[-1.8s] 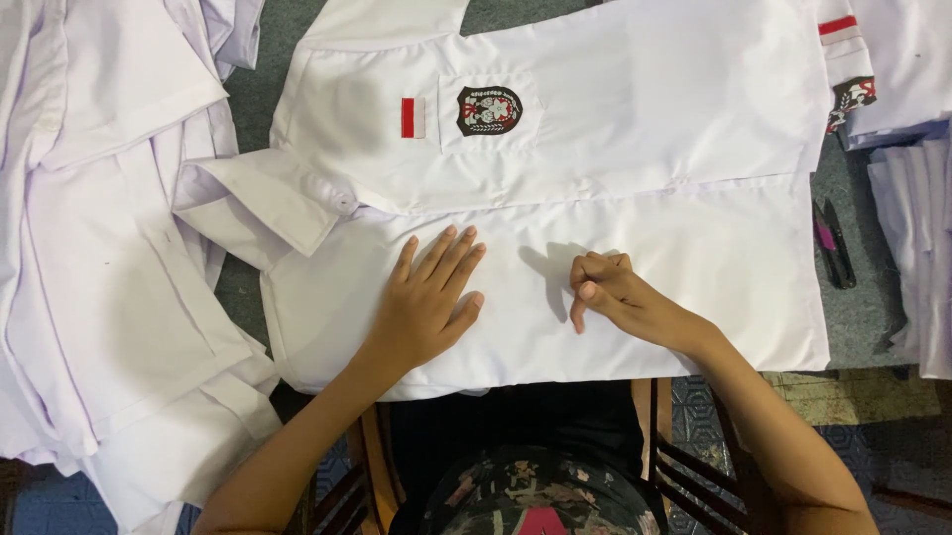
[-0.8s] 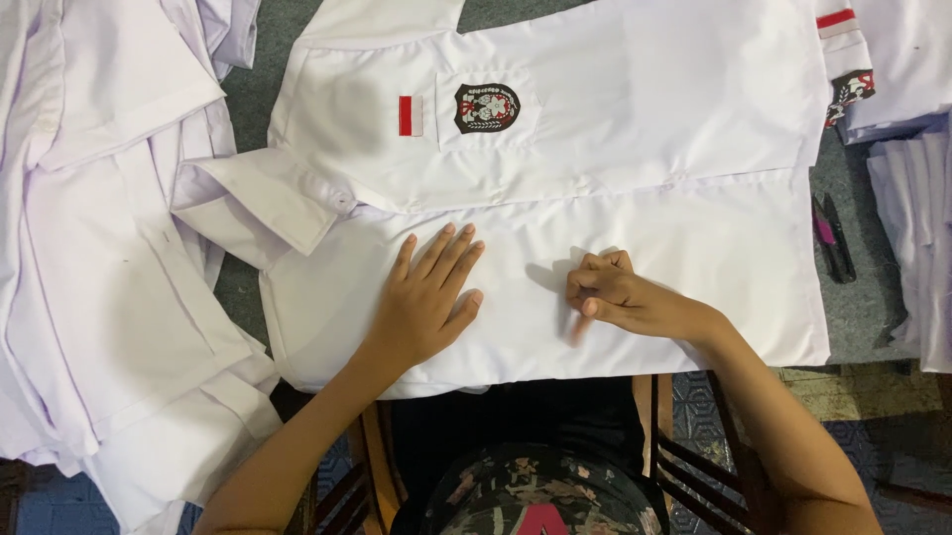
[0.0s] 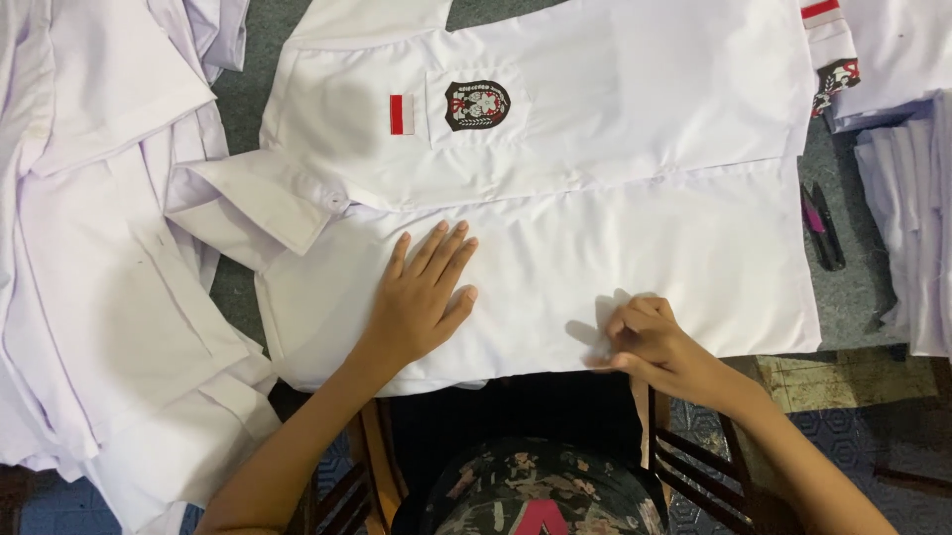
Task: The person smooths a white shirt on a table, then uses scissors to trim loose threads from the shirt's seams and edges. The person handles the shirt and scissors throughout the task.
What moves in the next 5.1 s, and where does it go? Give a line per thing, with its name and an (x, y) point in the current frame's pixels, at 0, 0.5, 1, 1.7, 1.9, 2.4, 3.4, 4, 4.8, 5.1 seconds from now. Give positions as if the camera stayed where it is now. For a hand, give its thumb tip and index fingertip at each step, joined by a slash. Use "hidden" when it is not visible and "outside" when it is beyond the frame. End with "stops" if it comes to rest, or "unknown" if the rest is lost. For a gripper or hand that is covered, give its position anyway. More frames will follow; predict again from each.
white shirt with crest and flag patch: (521, 195) (521, 195) (521, 195) (521, 195) (521, 195) (525, 199) (556, 202) (550, 203) stops
left hand: (473, 293)/(476, 245) (473, 291)/(475, 243) (473, 290)/(475, 243) (471, 292)/(474, 245) (439, 305)/(449, 261) (274, 297)/(239, 284) (299, 270)/(290, 292) (314, 293)/(285, 289) (333, 287)/(336, 284) (355, 260)/(356, 236)
right hand: (611, 362)/(622, 380) (637, 349)/(612, 379) (616, 382)/(620, 392) (624, 380)/(636, 391) (732, 270)/(735, 303) (788, 222)/(789, 226) (839, 148)/(847, 166) (808, 222)/(839, 259) (670, 209)/(669, 188) (422, 250)/(404, 226)

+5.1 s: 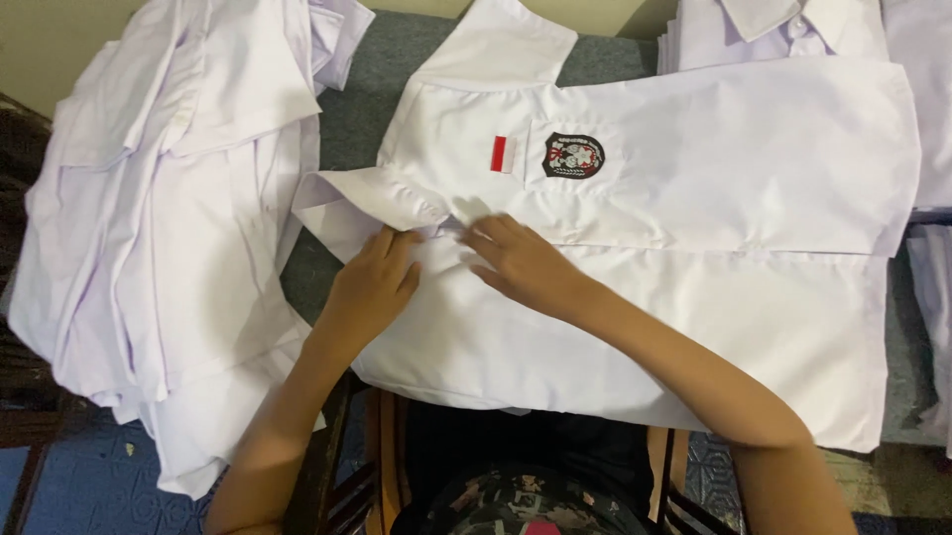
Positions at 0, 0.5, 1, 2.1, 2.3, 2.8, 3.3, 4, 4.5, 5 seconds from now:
left hand: (414, 266)/(419, 244) (417, 228)/(399, 196) (426, 233)/(369, 195) (421, 232)/(401, 221) (420, 227)/(400, 226) (424, 225)/(403, 235) (423, 225)/(414, 226) stops
right hand: (475, 266)/(463, 242) (429, 215)/(431, 210) (436, 217)/(444, 215) (433, 221)/(441, 226) (435, 222)/(440, 224) (443, 223)/(448, 231) (440, 224)/(453, 231) (450, 217)/(451, 215) (436, 220)/(443, 225) (441, 217)/(436, 222)

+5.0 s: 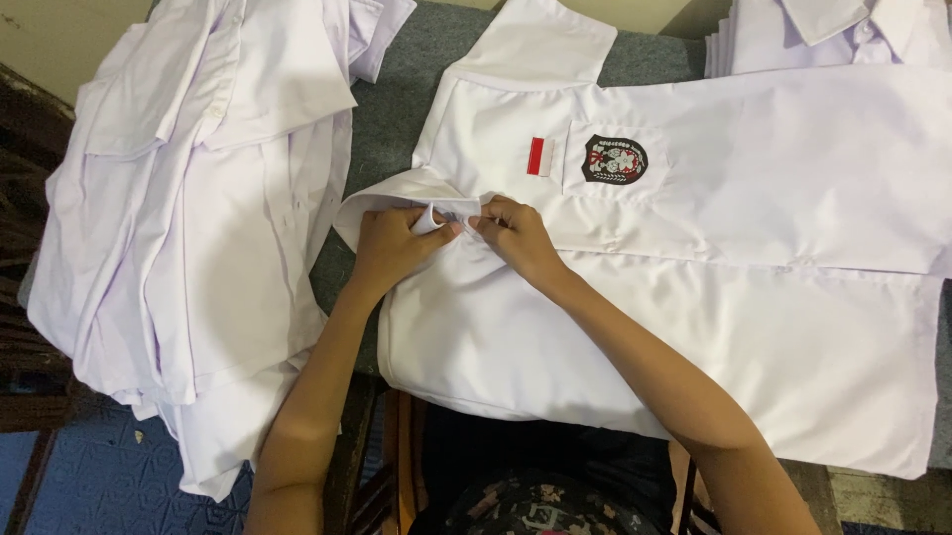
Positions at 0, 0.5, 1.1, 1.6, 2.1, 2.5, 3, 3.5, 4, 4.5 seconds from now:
left hand: (461, 228)/(452, 227) (459, 231)/(449, 232) (456, 235)/(449, 232) (457, 231)/(452, 229) (453, 233)/(449, 227) (456, 233)/(448, 229) (441, 233)/(418, 224) (418, 195)/(388, 218) (398, 196)/(388, 194) (396, 196)/(390, 187)
right hand: (475, 221)/(469, 226) (478, 221)/(474, 229) (473, 240)/(478, 238) (472, 229)/(472, 228) (468, 224)/(468, 225) (461, 236)/(467, 228) (460, 238)/(472, 231) (465, 234)/(477, 229) (455, 241)/(465, 229) (463, 238)/(468, 228)

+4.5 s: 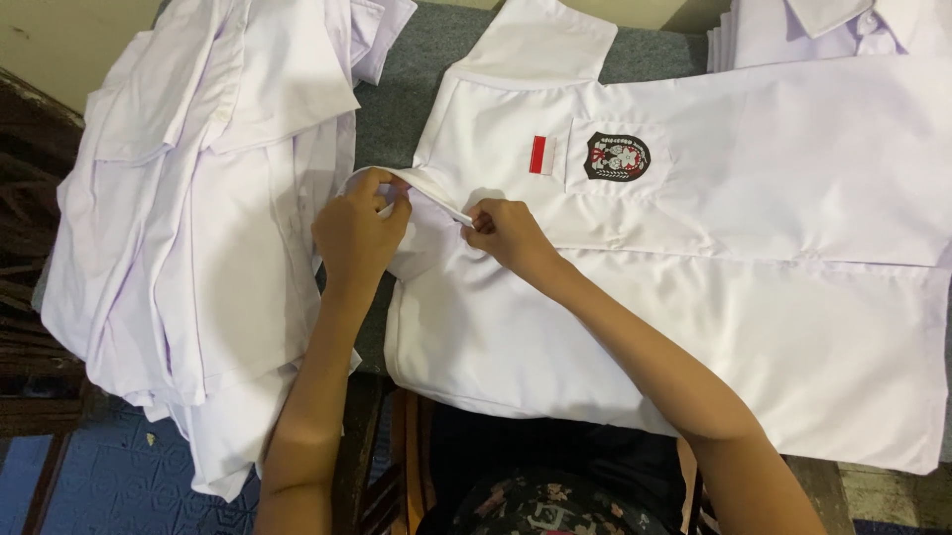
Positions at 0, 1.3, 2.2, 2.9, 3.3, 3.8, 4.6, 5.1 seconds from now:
left hand: (399, 198)/(392, 188) (403, 194)/(394, 184) (405, 192)/(397, 183) (394, 195)/(386, 189) (377, 207)/(372, 208) (439, 231)/(432, 216) stops
right hand: (466, 238)/(471, 228) (461, 235)/(468, 236) (470, 232)/(477, 231) (464, 233)/(466, 226) (469, 238)/(463, 227) (456, 239)/(457, 223) (454, 240)/(446, 224) (455, 239)/(439, 214)

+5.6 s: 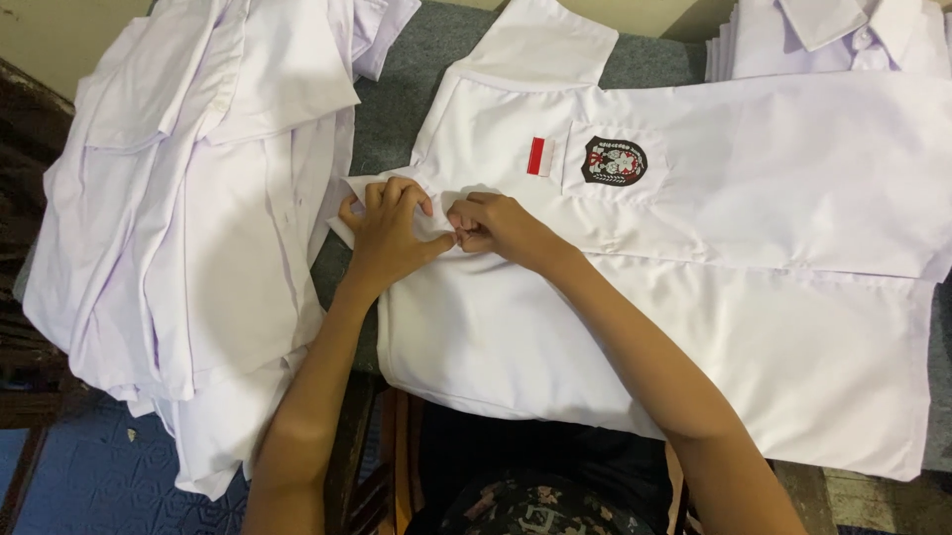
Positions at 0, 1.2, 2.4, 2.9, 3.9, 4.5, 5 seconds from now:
left hand: (458, 236)/(424, 217) (447, 237)/(425, 206) (451, 225)/(417, 204) (448, 229)/(418, 204) (444, 230)/(441, 185) stops
right hand: (464, 240)/(454, 222) (477, 218)/(465, 214) (462, 229)/(462, 225) (471, 228)/(461, 221) (620, 269)/(609, 229) (799, 286)/(793, 236) (947, 317)/outside

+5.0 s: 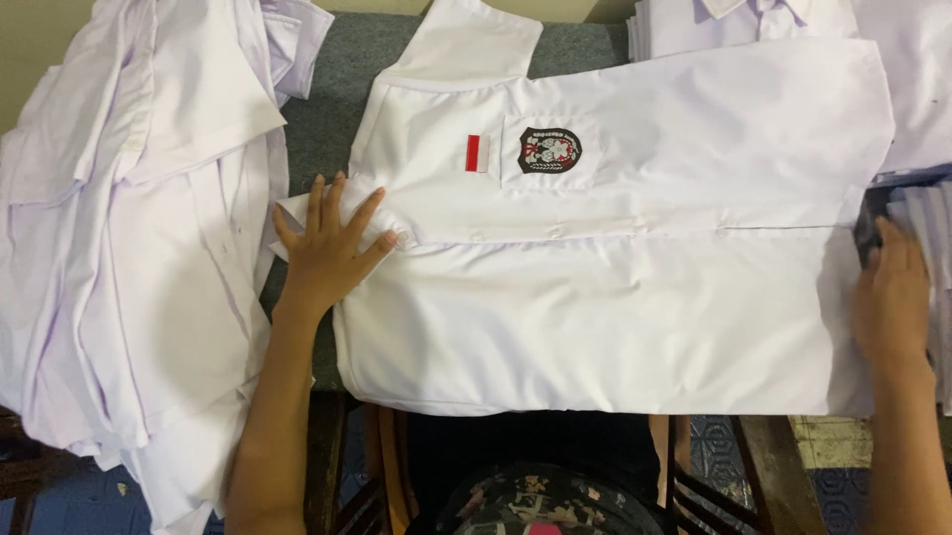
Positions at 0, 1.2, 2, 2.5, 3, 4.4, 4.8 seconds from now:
black and pink thread scissors: hidden hidden (847, 235) (817, 232) (951, 218) (616, 189) (575, 199)
left hand: (392, 235)/(382, 193) (451, 251)/(470, 227) (794, 222)/(767, 208) (775, 216)/(752, 217) (845, 295)/(832, 292) (485, 271)/(490, 267) (484, 239)/(485, 221)
right hand: (881, 255)/(884, 219) (840, 271)/(866, 261) (769, 274)/(762, 272) (809, 240)/(846, 239) (937, 232)/outside (599, 204)/(598, 195) (575, 207)/(569, 201)

